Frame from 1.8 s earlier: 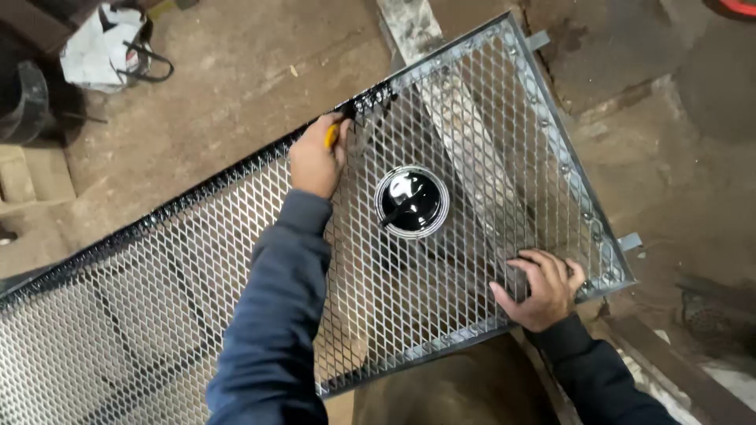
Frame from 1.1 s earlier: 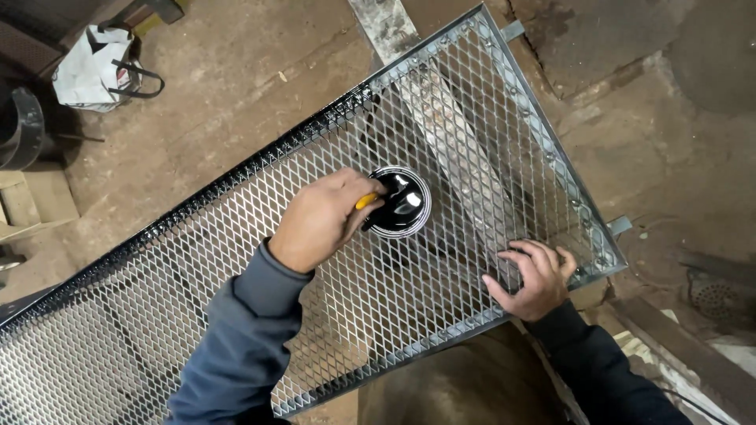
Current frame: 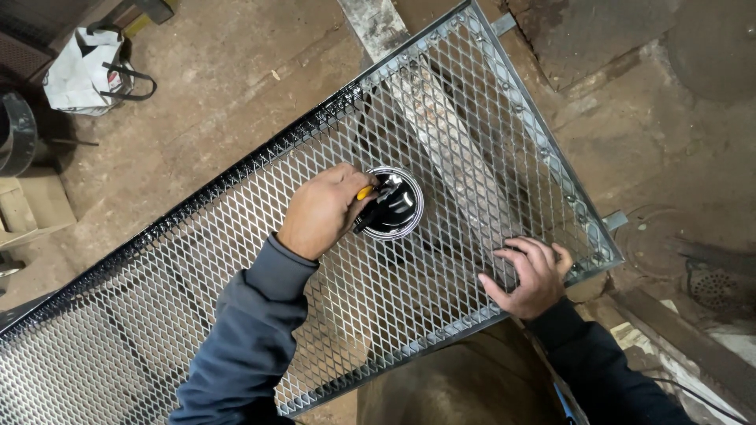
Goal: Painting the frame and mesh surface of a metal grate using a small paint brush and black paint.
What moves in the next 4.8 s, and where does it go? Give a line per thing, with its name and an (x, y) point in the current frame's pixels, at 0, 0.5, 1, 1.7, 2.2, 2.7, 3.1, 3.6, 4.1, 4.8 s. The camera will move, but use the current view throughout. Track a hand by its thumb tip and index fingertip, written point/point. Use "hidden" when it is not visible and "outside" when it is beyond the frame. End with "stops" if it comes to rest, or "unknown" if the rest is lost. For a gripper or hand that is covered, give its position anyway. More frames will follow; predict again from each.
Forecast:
small paint brush with yellow handle: (374, 190) (311, 199) (360, 91) (380, 77) (388, 64) (372, 74) (365, 78) (349, 85) (358, 85) (388, 82)
left hand: (373, 197)/(372, 184) (277, 189)/(298, 195) (367, 91)/(365, 86) (386, 77)/(383, 72) (402, 59)/(398, 59) (380, 71)/(374, 75) (375, 77)/(366, 80) (362, 85)/(350, 90) (371, 89)/(365, 84) (397, 85)/(395, 79)
right hand: (483, 275)/(501, 253) (498, 259)/(519, 239) (496, 263)/(518, 244) stops

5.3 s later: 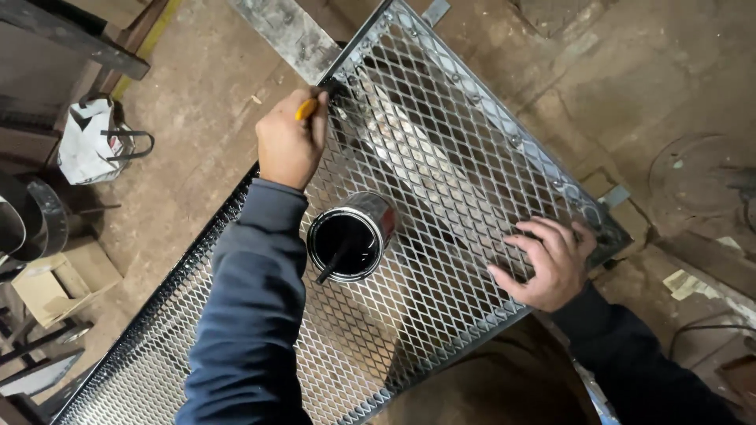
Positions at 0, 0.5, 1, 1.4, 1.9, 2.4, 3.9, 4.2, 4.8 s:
small paint brush with yellow handle: (315, 102) (315, 93) (299, 121) (297, 143) (291, 171) (279, 156) (317, 97) (318, 89) (308, 96)
left hand: (325, 100)/(316, 102) (324, 95)/(312, 95) (304, 128)/(295, 120) (308, 134)/(304, 120) (292, 163)/(287, 148) (289, 151)/(282, 146) (328, 92)/(314, 95) (328, 86)/(312, 86) (319, 95)/(312, 98)

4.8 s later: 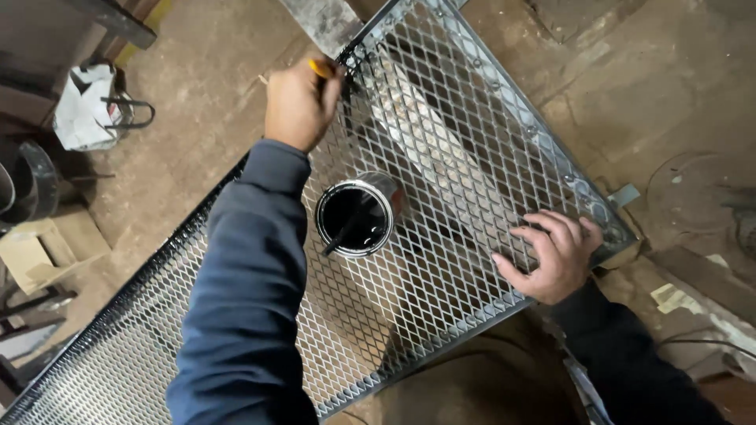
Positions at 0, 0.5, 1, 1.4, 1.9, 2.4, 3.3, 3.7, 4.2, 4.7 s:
small paint brush with yellow handle: (330, 73) (303, 74) (271, 199) (323, 245) (327, 217) (323, 218) (340, 72) (353, 63) (376, 39) (371, 45)
left hand: (340, 74)/(333, 77) (310, 74)/(293, 74) (256, 205)/(265, 191) (330, 257)/(322, 236) (334, 224)/(325, 208) (332, 226)/(321, 210) (342, 79)/(338, 65) (357, 74)/(352, 64) (386, 41)/(383, 30) (377, 41)/(374, 38)

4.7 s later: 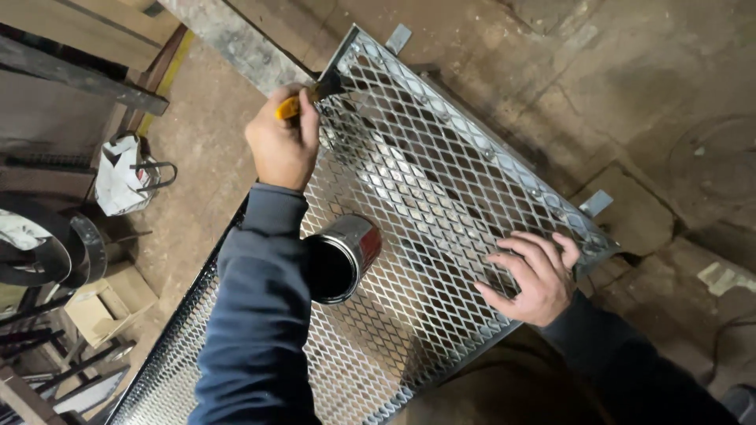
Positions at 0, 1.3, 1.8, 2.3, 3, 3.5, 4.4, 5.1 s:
small paint brush with yellow handle: (307, 98) (305, 96) (293, 105) (309, 81) (308, 89) (312, 89) (337, 174) (270, 194)
left hand: (311, 93)/(308, 90) (313, 96)/(302, 92) (304, 102)/(294, 102) (319, 83)/(306, 77) (318, 90)/(304, 92) (320, 90)/(307, 87) (417, 405)/(411, 378) (455, 385)/(448, 365)
right hand: (480, 281)/(494, 259) (479, 276)/(495, 255) (479, 274)/(496, 253) (479, 274)/(495, 253) (480, 275)/(497, 253) (481, 274)/(496, 251) (328, 179)/(325, 165) (272, 199)/(262, 188)

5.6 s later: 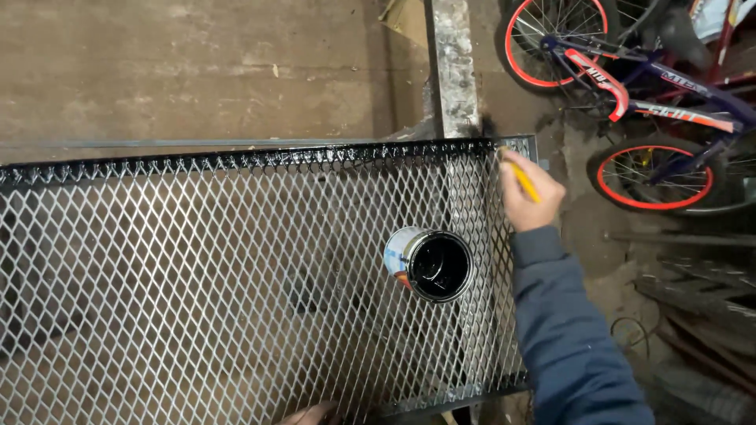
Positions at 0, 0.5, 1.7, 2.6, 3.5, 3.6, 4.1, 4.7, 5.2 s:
small paint brush with yellow handle: (513, 169) (498, 168) (531, 163) (530, 150) (477, 159) (525, 175) (529, 281) (472, 255) (465, 251)
left hand: (328, 421)/(330, 404) (330, 411)/(329, 395) (333, 411)/(336, 395) (335, 410)/(336, 390) (342, 410)/(342, 389) (338, 409)/(338, 389) (353, 411)/(353, 393) stops
right hand: (504, 168)/(507, 153) (490, 169)/(490, 155) (519, 162)/(522, 151) (521, 152)/(524, 143) (474, 163)/(476, 152) (516, 172)/(521, 162) (529, 284)/(531, 266) (472, 264)/(470, 246) (468, 259)/(463, 241)

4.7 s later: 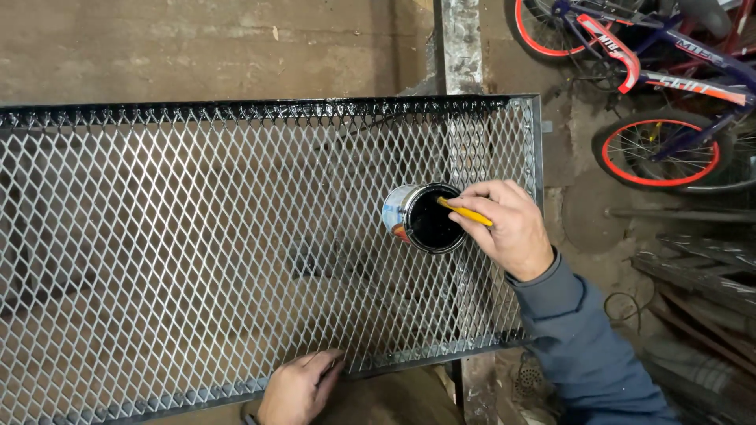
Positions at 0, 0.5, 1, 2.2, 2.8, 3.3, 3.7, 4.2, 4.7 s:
small paint brush with yellow handle: (456, 210) (450, 207) (497, 209) (534, 107) (545, 107) (539, 111) (531, 115) (537, 113) (513, 121)
left hand: (337, 370)/(339, 353) (337, 369)/(337, 353) (339, 367)/(339, 348) (328, 362)/(324, 349) (326, 367)/(324, 354) stops
right hand: (456, 219)/(454, 201) (452, 215)/(448, 196) (495, 216)/(497, 203) (536, 102)/(545, 102) (542, 100)/(551, 103) (536, 104)/(546, 107) (527, 109)/(536, 110) (531, 108)/(539, 103) (507, 120)/(513, 111)

